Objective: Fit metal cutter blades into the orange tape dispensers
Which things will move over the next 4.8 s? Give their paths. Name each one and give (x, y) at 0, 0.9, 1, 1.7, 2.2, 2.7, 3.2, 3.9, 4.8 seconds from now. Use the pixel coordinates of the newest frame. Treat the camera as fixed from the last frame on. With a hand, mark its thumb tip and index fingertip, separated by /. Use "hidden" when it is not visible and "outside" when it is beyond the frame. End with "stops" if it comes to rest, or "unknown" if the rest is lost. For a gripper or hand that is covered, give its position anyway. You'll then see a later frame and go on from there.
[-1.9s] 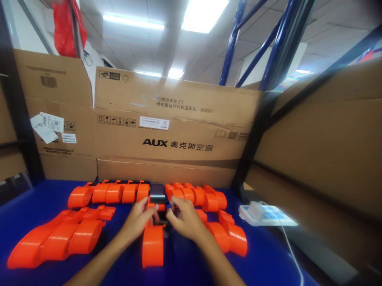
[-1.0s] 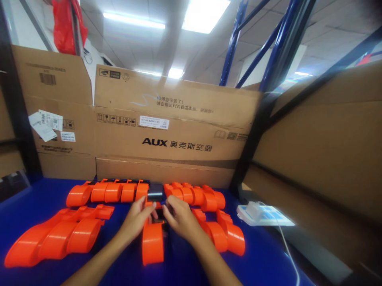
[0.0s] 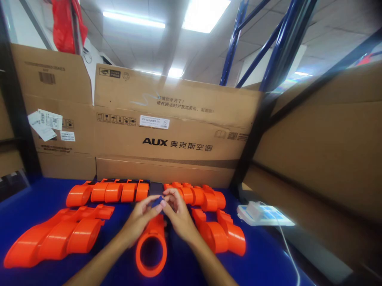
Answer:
orange tape dispenser: (152, 241) (138, 231) (137, 232) (152, 242) (155, 237) (167, 226) (167, 214) (160, 206) (147, 201)
small blue plastic clip: (157, 202) (137, 192) (135, 192) (151, 201) (150, 199) (151, 201) (150, 198) hidden hidden
blue plastic cover: hidden hidden hidden (172, 209) (170, 205) (169, 196) (167, 195) (168, 198) (161, 205)
left hand: (161, 205)/(164, 195) (137, 190)/(152, 192) (136, 190)/(151, 192) (150, 199)/(161, 195) (150, 198)/(159, 192) (152, 200)/(154, 191) (154, 200)/(149, 189) (150, 203)/(146, 183) (152, 198)/(146, 189)
right hand: (163, 200)/(165, 193) (168, 235)/(164, 229) (168, 236)/(165, 231) (179, 204)/(179, 202) (177, 189)/(178, 197) (174, 192)/(172, 193) (169, 201)/(169, 192) (166, 205)/(167, 188) (160, 215)/(162, 193)

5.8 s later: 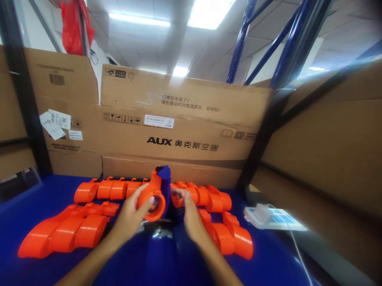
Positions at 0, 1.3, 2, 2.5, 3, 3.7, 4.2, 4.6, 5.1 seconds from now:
orange tape dispenser: (153, 199) (122, 212) (122, 210) (126, 210) (150, 192) (118, 212) (108, 215) (108, 228) (110, 229)
left hand: (151, 197)/(149, 184) (125, 214)/(119, 216) (125, 213)/(118, 214) (130, 215)/(128, 209) (120, 206)/(127, 195) (135, 239)/(142, 216) (93, 242)/(101, 218) (91, 241)/(101, 212) (83, 242)/(103, 217)
right hand: (187, 192)/(172, 189) (185, 195)/(169, 202) (181, 197)/(167, 206) (162, 203)/(160, 193) (162, 176)/(159, 175) (133, 189)/(132, 188) (124, 196)/(123, 194) (120, 207)/(121, 204) (128, 200)/(130, 199)

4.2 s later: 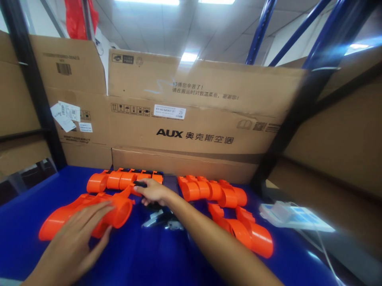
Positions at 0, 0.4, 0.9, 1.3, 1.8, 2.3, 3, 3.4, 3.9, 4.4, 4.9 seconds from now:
orange tape dispenser: (121, 207) (121, 220) (124, 222) stops
orange tape dispenser: (100, 222) (100, 222) (103, 219) hidden (190, 206) (172, 213) (169, 211) (171, 214) (171, 219) (174, 223) (173, 223)
metal cutter blade: hidden hidden hidden hidden hidden hidden hidden (174, 211) (192, 184) (185, 184) (185, 182)
left hand: (107, 232)/(114, 210) (106, 230)/(114, 203) (98, 230)/(116, 208) (107, 217)/(119, 189) (173, 195)/(168, 173) (164, 185)/(163, 187) (160, 185)/(158, 187) (161, 186)/(160, 188) (165, 188)/(163, 190) stops
right hand: (135, 189)/(134, 186) (131, 199)/(132, 196) (139, 193)/(141, 191) (155, 176)/(153, 178) (183, 173)/(179, 175) (181, 197)/(181, 200) (180, 223)/(180, 224) (178, 212)/(179, 212) (191, 187)/(193, 188) (191, 178)/(189, 183) (192, 179)/(190, 183)

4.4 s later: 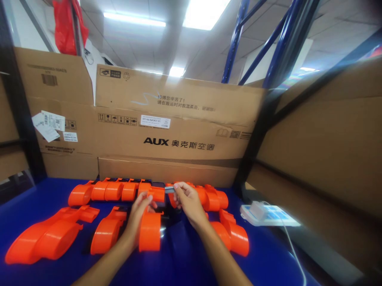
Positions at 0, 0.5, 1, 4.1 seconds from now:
metal cutter blade: (169, 190) (169, 188) (168, 189) (158, 186)
right hand: (175, 184)/(174, 189) (176, 185)/(174, 188) (173, 187)/(173, 192) (153, 184)/(156, 191)

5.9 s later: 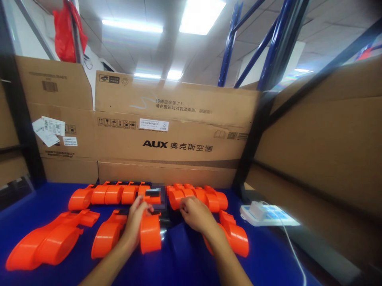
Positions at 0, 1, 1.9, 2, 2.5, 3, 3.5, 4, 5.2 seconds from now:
orange tape dispenser: (150, 226) (154, 226) (156, 231) (157, 231) (157, 232) (157, 232) (157, 233) (159, 237) (150, 227)
small blue plastic clip: hidden hidden (172, 196) (170, 199) (169, 202) (167, 203) (167, 202) (167, 202) (145, 192)
left hand: (149, 201)/(147, 200) (153, 200)/(151, 204) (157, 201)/(156, 198) (157, 201)/(155, 198) (158, 202)/(156, 198) (158, 202)/(156, 198) (158, 201)/(158, 198) (164, 208)/(166, 196) (146, 193)/(151, 196)
right hand: (184, 207)/(182, 209) (185, 211)/(183, 214) (176, 192)/(176, 187) (174, 194)/(175, 187) (169, 202)/(172, 201) (168, 204)/(169, 209) (167, 206)/(170, 209) (172, 196)/(170, 190) (159, 251)/(160, 233)

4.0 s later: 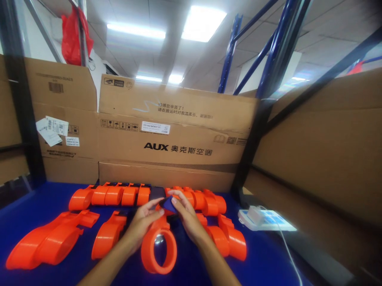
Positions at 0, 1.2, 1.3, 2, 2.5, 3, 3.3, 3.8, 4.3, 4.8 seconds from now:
orange tape dispenser: (159, 239) (150, 229) (150, 229) (151, 229) (150, 230) (158, 241) (155, 232) (159, 229) (166, 215) (168, 215)
small blue plastic clip: (167, 204) (145, 194) (147, 195) (149, 195) (146, 196) (156, 207) (146, 201) (153, 203) stops
blue plastic cover: hidden hidden hidden hidden hidden (171, 212) (165, 203) (168, 197) stops
left hand: (164, 211)/(166, 198) (147, 195)/(151, 198) (148, 195)/(149, 200) (149, 197)/(150, 197) (148, 197)/(151, 198) (155, 202)/(159, 199) (145, 194)/(157, 194) (151, 199)/(154, 195) (152, 198)/(150, 193) (152, 200)/(149, 193)
right hand: (172, 199)/(170, 192) (158, 253)/(159, 235) (157, 256)/(157, 233) (155, 253)/(153, 230) (163, 224)/(167, 223) (169, 200)/(175, 206) (168, 201)/(168, 201) (171, 198)/(171, 196) (172, 199)/(169, 192) (170, 200)/(168, 194)

